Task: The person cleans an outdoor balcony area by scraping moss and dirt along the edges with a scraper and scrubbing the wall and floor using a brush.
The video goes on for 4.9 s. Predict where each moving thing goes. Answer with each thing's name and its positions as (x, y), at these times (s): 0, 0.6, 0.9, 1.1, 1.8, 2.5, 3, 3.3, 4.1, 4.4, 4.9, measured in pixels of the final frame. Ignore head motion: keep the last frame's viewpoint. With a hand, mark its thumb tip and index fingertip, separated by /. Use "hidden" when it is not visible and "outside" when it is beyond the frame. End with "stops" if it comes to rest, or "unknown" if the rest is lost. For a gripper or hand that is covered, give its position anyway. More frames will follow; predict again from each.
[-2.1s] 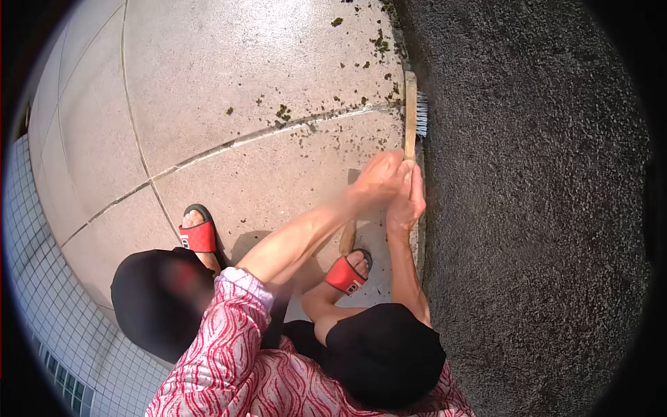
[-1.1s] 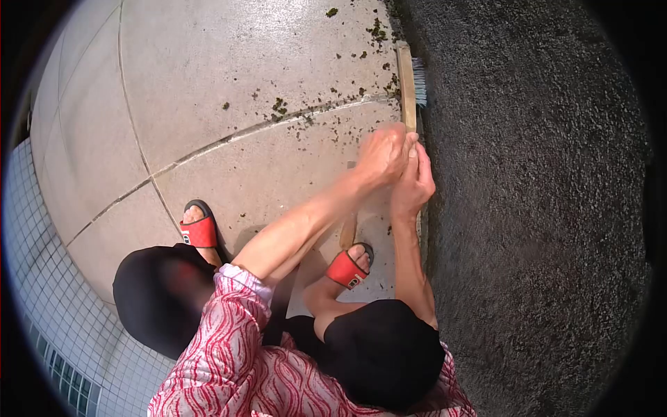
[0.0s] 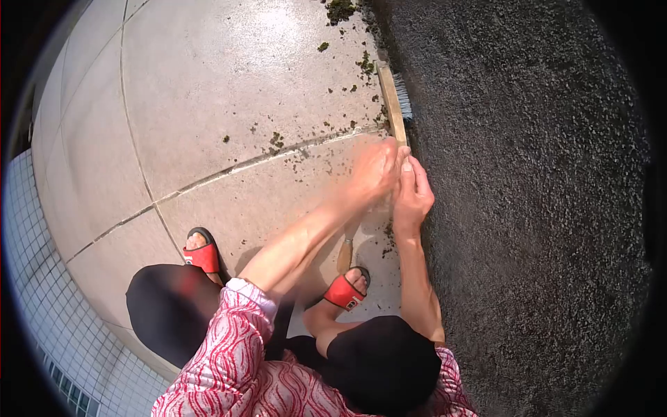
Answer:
wooden scrub brush: (396, 121) (402, 157) (393, 104) (400, 129) (394, 85) (391, 105) (390, 116) (310, 94) (225, 104) stops
metal scraper with wooden handle: (349, 235) (349, 235) (349, 235) (349, 235) (349, 235) (349, 235) (349, 235) (349, 235) (402, 177) (401, 169) (401, 158)
left hand: (409, 150)/(395, 160) (408, 194)/(397, 195) (403, 139)/(392, 146) (406, 168)/(394, 172) (407, 108)/(393, 121) (401, 128)/(388, 136) (395, 146)/(383, 149) (334, 110)/(309, 109) (241, 118)/(217, 114) stops
right hand: (408, 165)/(405, 158) (406, 207)/(407, 197) (404, 156)/(405, 147) (406, 184)/(410, 174) (404, 128)/(402, 122) (400, 150)/(399, 142) (389, 163)/(391, 150) (340, 226)/(364, 203) (396, 193)/(407, 173) (397, 181)/(406, 163) (401, 171)/(408, 153)

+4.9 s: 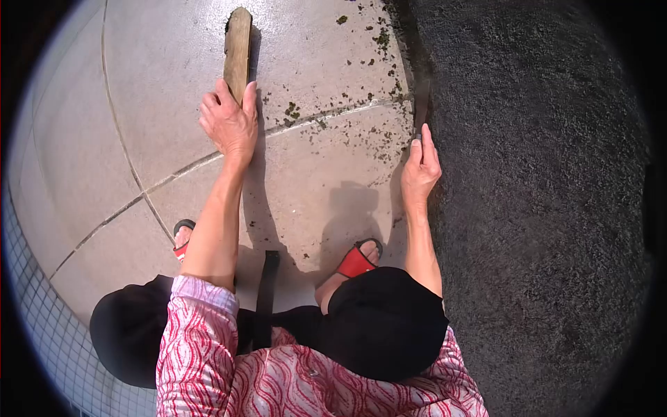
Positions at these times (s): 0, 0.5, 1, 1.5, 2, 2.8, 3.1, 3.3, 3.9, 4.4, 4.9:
metal scraper with wooden handle: (419, 130) (412, 92) (413, 106) (414, 101) (413, 62) (408, 52) (399, 79) (391, 65) (356, 51) (402, 59) (360, 69)
right hand: (419, 142)/(426, 126) (410, 101)/(419, 85) (409, 118)/(418, 99) (409, 114)/(418, 102) (411, 75)/(419, 63) (408, 61)/(412, 53) (396, 91)/(404, 77) (384, 83)/(390, 65) (370, 67)/(373, 51) (399, 66)/(404, 59) (377, 77)/(377, 66)

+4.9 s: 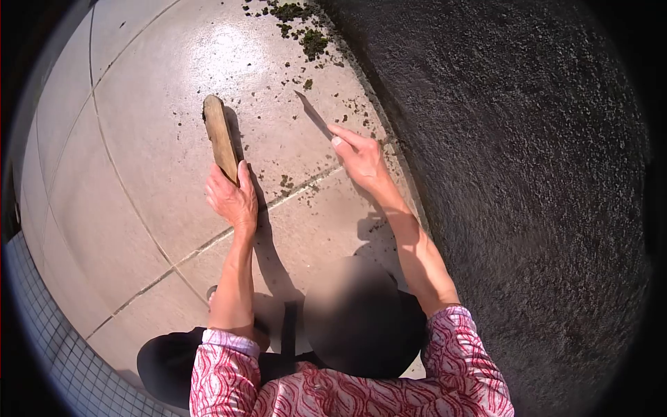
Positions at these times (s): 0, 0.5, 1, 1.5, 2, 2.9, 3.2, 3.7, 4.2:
metal scraper with wooden handle: (329, 133) (373, 132) (381, 146) (359, 152) (390, 172) (382, 186) (377, 190) (389, 198) (404, 197)
right hand: (346, 136)/(346, 123) (371, 143)/(371, 132) (374, 160)/(374, 148) (367, 164)/(363, 153) (388, 183)/(387, 171) (385, 199)/(383, 186) (385, 200)/(385, 187) (393, 208)/(393, 195) (403, 207)/(401, 196)

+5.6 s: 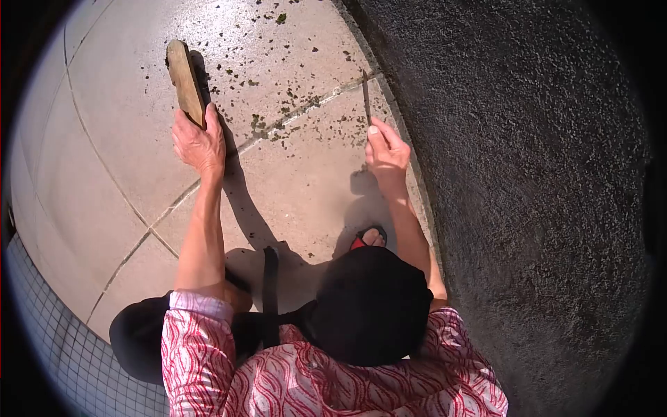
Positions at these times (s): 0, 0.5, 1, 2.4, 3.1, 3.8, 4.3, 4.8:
wooden scrub brush: (188, 91) (188, 91) (188, 91) (184, 95) (143, 88) (134, 80) (130, 79) (127, 79)
metal scraper with wooden handle: (369, 120) (385, 150) (389, 162) (343, 165) (377, 100) (363, 113) (354, 62) (281, 25)
left hand: (213, 107)/(183, 109) (213, 107)/(180, 111) (214, 107)/(181, 109) (209, 108)/(180, 112) (166, 93)/(147, 105) (154, 91)/(129, 98) (149, 90)/(124, 99) (149, 89)/(129, 97)
right hand: (371, 130)/(368, 119) (388, 165)/(384, 154) (389, 172)/(389, 159) (334, 185)/(333, 182) (363, 109)/(367, 107) (359, 119)/(368, 156) (344, 67)/(352, 69) (266, 28)/(275, 30)

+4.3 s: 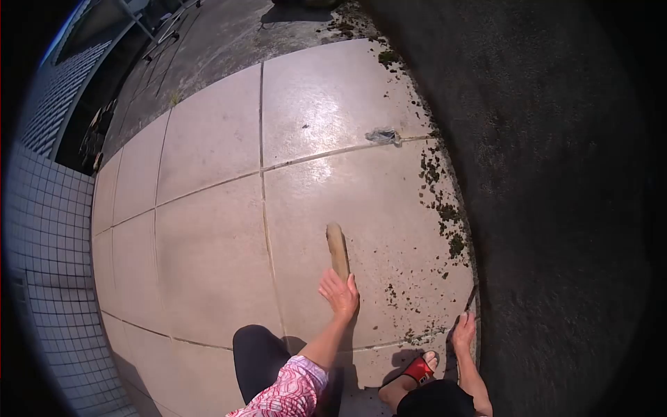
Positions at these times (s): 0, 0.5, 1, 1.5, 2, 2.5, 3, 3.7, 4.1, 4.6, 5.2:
wooden scrub brush: (339, 257) (335, 254) (457, 283) (477, 306) (474, 308) (473, 296) (473, 288) (477, 247) (474, 242) (467, 236) (466, 249)
metal scraper with wooden handle: (468, 306) (445, 282) (415, 298) stops
left hand: (351, 276)/(329, 269) (349, 274)/(330, 267) (463, 301)/(458, 293) (478, 322)/(472, 323) (472, 330)/(470, 321) (471, 323)/(464, 322) (472, 316)/(465, 315) (478, 268)/(473, 269) (478, 260)/(470, 262) (471, 251)/(466, 250) (468, 266)/(461, 264)
right hand: (464, 314)/(466, 312) (444, 293)/(444, 289) (452, 312)/(447, 305) (469, 337)/(475, 325) (467, 343)/(472, 333) (466, 330)/(469, 320) (467, 322)/(472, 311) (475, 286)/(478, 277) (476, 278)/(477, 271) (468, 265)/(469, 258) (460, 281)/(458, 274)

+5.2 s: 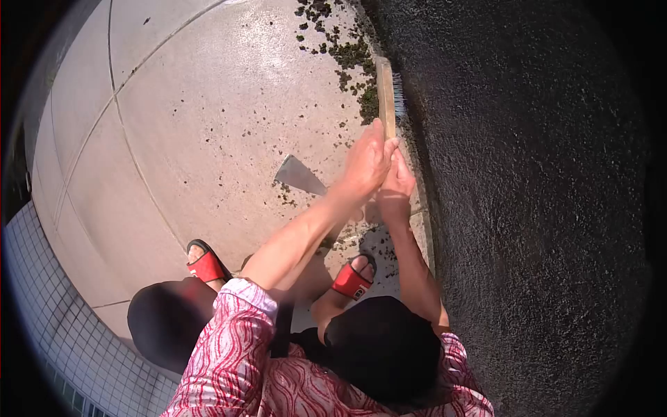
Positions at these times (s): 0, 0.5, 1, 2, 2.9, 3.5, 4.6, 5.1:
wooden scrub brush: (389, 111) (335, 145) (301, 102) (212, 121) (217, 123) stops
metal scraper with wooden handle: (322, 190) (322, 190) (353, 189) (415, 187) (387, 162) (392, 141) (413, 234) (419, 225)
left hand: (393, 139)/(383, 135) (338, 184)/(330, 167) (307, 178)/(304, 165) (235, 149)/(221, 155) (237, 148)/(216, 148) stops
right hand: (385, 162)/(384, 149) (359, 193)/(363, 174) (315, 164)/(332, 151) (409, 200)/(409, 198) (382, 175)/(388, 169) (382, 154)/(380, 156) (411, 237)/(399, 245) (416, 231)/(408, 236)

